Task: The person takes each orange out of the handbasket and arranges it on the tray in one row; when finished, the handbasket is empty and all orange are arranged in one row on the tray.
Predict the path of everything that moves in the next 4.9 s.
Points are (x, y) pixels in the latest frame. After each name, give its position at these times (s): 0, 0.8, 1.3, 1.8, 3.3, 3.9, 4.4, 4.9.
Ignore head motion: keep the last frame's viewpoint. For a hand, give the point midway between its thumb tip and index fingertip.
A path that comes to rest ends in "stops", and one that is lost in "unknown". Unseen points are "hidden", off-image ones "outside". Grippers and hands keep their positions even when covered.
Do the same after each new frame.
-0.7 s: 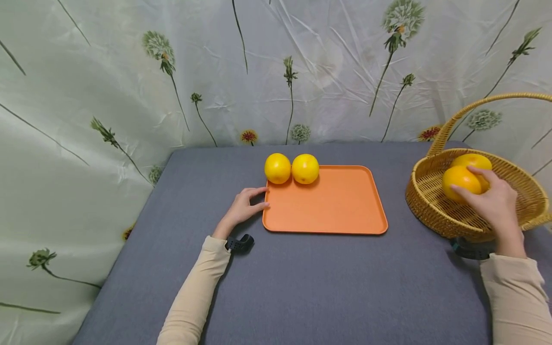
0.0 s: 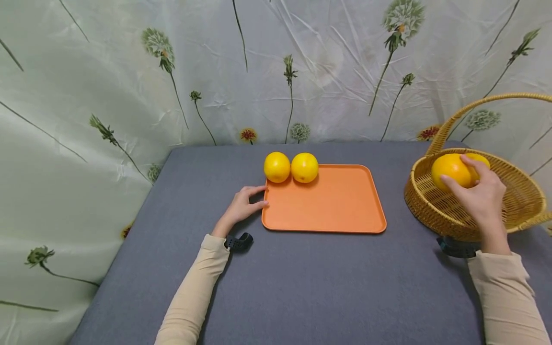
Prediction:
orange: (451, 172) (429, 160) (413, 156) (395, 157) (353, 163) (342, 167) (340, 168) (332, 167)
right hand: (453, 166) (431, 155) (413, 151) (394, 152) (350, 158) (339, 160) (338, 163) (333, 163)

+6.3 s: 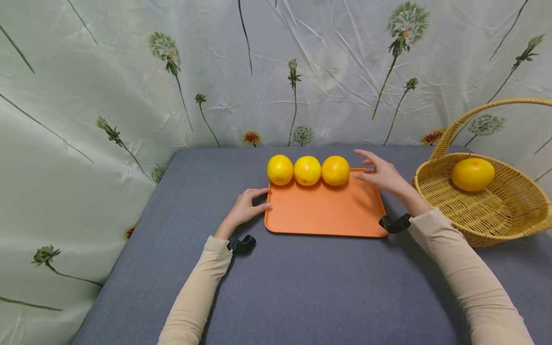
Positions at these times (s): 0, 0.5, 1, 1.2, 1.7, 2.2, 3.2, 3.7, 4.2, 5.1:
orange: (473, 174) (473, 174) (473, 174) (473, 174) (473, 174) (473, 174) (473, 174) (472, 175) (447, 190) (452, 207)
right hand: (353, 162) (375, 156) (404, 152) (421, 150) (451, 147) (480, 144) unknown

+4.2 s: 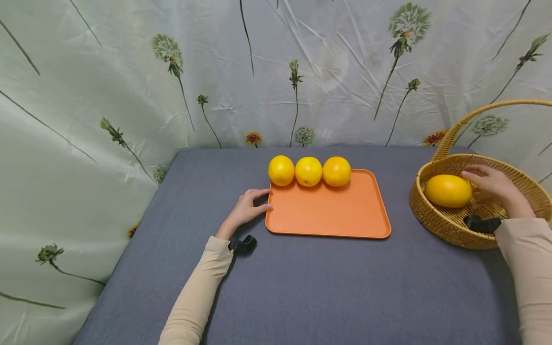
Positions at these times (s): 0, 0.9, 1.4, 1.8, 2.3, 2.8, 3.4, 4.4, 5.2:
orange: (448, 191) (454, 208) (454, 210) (453, 205) (452, 188) (447, 178) (439, 168) (405, 161) (374, 174)
right hand: (464, 170) (449, 185) (447, 201) (447, 194) (449, 175) (449, 164) (442, 155) (409, 150) (375, 159)

